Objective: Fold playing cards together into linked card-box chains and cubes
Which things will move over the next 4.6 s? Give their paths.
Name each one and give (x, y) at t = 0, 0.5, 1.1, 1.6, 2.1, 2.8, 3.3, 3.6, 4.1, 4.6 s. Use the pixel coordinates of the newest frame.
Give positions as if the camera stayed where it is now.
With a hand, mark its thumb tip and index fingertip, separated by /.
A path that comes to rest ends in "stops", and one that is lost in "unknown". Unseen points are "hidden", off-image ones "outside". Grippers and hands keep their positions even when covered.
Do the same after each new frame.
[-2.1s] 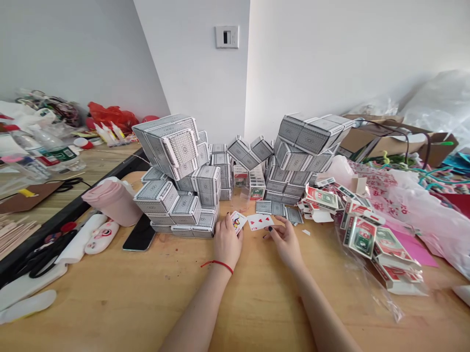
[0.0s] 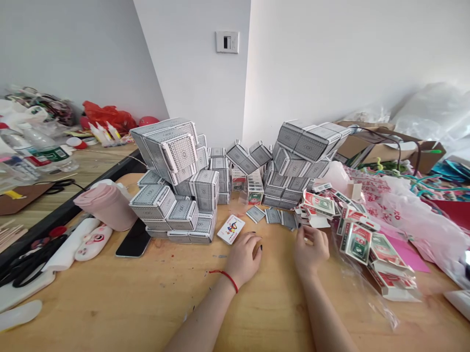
red hearts playing card: (276, 231) (282, 230) (289, 220) (286, 222) (276, 227) (276, 228) (274, 230) (271, 231) (270, 237) (265, 224)
folded grey-backed card: (273, 215) (273, 215) (273, 215) (264, 232) (260, 238) (258, 234) (259, 235) (257, 235) (256, 239) (251, 231)
folded grey-backed card: (289, 219) (289, 219) (289, 219) (289, 219) (289, 219) (289, 219) (289, 219) (289, 219) (280, 223) (287, 227)
left hand: (258, 249)/(264, 242) (245, 238)/(251, 231) (242, 237)/(246, 227) (254, 245)/(258, 230) (255, 245)/(259, 229) (253, 241)/(255, 227) (254, 243)/(255, 226) (252, 242)/(255, 227) (252, 247)/(254, 230) (248, 239)/(246, 224)
right hand: (303, 227)/(302, 229) (296, 226)/(295, 230) (298, 227)/(299, 227) (294, 232)/(290, 229) (288, 232)/(282, 232) (287, 232)/(282, 230) (280, 233)/(281, 240) (277, 233)/(276, 240) (279, 228)/(284, 217) (282, 230)/(292, 215)

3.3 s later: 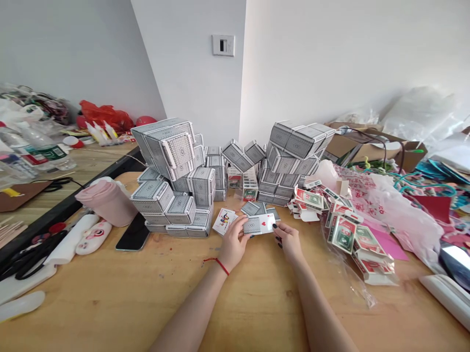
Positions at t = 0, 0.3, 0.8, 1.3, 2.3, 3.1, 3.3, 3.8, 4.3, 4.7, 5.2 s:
red hearts playing card: (267, 224) (265, 224) (264, 230) (259, 218) (256, 217) (258, 224) (260, 225) hidden hidden hidden hidden
folded grey-backed card: (251, 226) (250, 226) (250, 230) (245, 222) (244, 222) (247, 225) (248, 226) (249, 227) (255, 243) (247, 245) (247, 245)
folded grey-backed card: (273, 212) (273, 212) (270, 214) (275, 216) (268, 217) (268, 220) (271, 221) (266, 223) (262, 227) (256, 231) (256, 229)
left hand: (248, 236)/(249, 220) (247, 236)/(249, 221) (247, 240)/(249, 224) (242, 233)/(241, 219) (242, 233)/(241, 220) (241, 235)/(245, 224) (243, 236)/(246, 224) (243, 237)/(246, 224) (248, 239)/(249, 229) (231, 228)/(232, 216) (231, 228)/(234, 218)
right hand: (273, 226)/(274, 233) (270, 226)/(269, 233) (272, 223)/(277, 212) (275, 223)/(284, 210) (268, 226)/(275, 210) (268, 227)/(278, 217) (270, 225)/(279, 219) (264, 227)/(273, 222) (267, 227)/(264, 218) (262, 227)/(261, 223) (265, 223)/(262, 223)

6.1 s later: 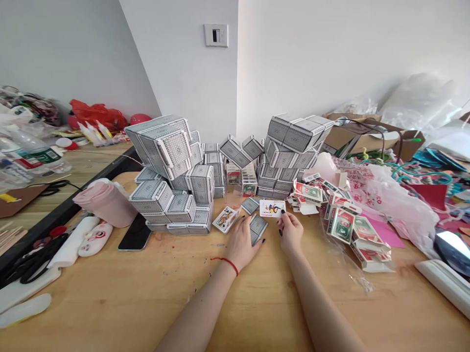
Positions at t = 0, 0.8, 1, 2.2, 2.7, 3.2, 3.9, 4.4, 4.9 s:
joker playing card: (272, 208) (277, 210) (272, 214) (272, 219) (272, 219) (271, 220) (267, 217) (263, 217) (262, 220)
folded grey-backed card: (253, 235) (230, 228) (241, 242) (241, 246) (241, 246) (239, 247) stops
folded grey-backed card: (258, 224) (233, 209) (252, 225) (256, 231) (256, 231) (254, 233) (251, 231) stops
left hand: (260, 241)/(255, 217) (226, 216)/(239, 208) (246, 229)/(255, 219) (249, 236)/(260, 227) (249, 236)/(259, 228) (248, 237)/(258, 229) (243, 229)/(257, 229) stops
right hand: (283, 212)/(280, 216) (291, 210)/(285, 218) (285, 210)/(281, 219) (284, 211)/(283, 223) (283, 211)/(284, 225) (277, 212)/(277, 222) (269, 219)/(268, 216) (265, 220)/(264, 223) (263, 223)/(262, 226)

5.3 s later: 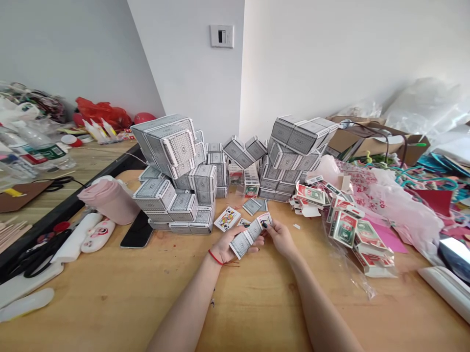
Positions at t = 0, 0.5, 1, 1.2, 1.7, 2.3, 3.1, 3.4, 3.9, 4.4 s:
joker playing card: (264, 221) (263, 223) (258, 217) (258, 220) (272, 231) hidden hidden hidden hidden hidden
folded grey-backed card: (254, 230) (254, 231) (251, 226) (251, 227) (259, 236) (257, 236) (253, 233) (254, 234) (257, 234) (247, 222)
left hand: (245, 227)/(261, 232) (247, 229)/(260, 230) (246, 226)/(255, 221) (244, 225)/(257, 223) (249, 231)/(266, 238) (249, 231)/(257, 231) (245, 228)/(255, 225) (246, 230)/(255, 224) (249, 229)/(258, 227) (242, 222)/(253, 219)
right hand: (264, 224)/(262, 229) (263, 227)/(263, 233) (264, 236)/(254, 216) (264, 234)/(254, 222) (269, 221)/(252, 221) (260, 225)/(250, 226) (263, 225)/(255, 226) (263, 227)/(253, 226) (262, 224)/(254, 227) (272, 214)/(266, 216)

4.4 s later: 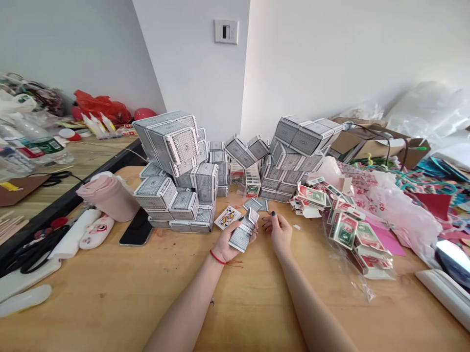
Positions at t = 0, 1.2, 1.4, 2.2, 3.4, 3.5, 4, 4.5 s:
folded grey-backed card: (239, 239) (237, 249) (237, 249) (243, 251) (243, 257) stops
folded grey-backed card: (248, 222) (241, 230) (240, 230) (243, 232) (245, 237) stops
folded grey-backed card: (253, 204) (269, 214) (271, 216) (267, 222) (266, 225) stops
left hand: (243, 222)/(254, 219) (239, 221)/(246, 212) (242, 220)/(247, 218) (244, 219)/(245, 217) (251, 223)/(252, 222) stops
right hand: (273, 214)/(266, 216) (274, 218)/(274, 220) (274, 221)/(274, 221) (271, 224)/(269, 224) (269, 227)/(269, 225) stops

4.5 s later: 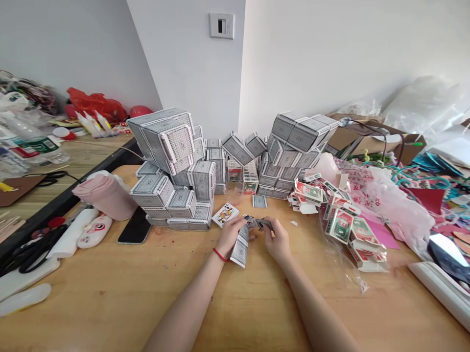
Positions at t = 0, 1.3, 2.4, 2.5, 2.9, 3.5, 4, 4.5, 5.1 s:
folded grey-backed card: (263, 224) (258, 224) (257, 224) (258, 224) (249, 217) (247, 219) (247, 219) (245, 221) (246, 224)
black-suit face card: hidden hidden hidden hidden (252, 228) (264, 216) (263, 221) (262, 224) (264, 227)
left hand: (250, 221)/(251, 220) (251, 221)/(255, 220) (253, 237)/(258, 221) (253, 235)/(257, 221) (241, 217)/(242, 217) (241, 218)/(240, 220) (241, 217)/(241, 219) (241, 218)/(242, 217) (245, 219)/(249, 220)
right hand: (265, 226)/(263, 223) (259, 227)/(256, 223) (258, 229)/(257, 221) (261, 231)/(262, 218) (251, 235)/(251, 220) (269, 219)/(268, 220) (269, 223)/(266, 222) (271, 226)/(264, 224) (275, 229)/(264, 225)

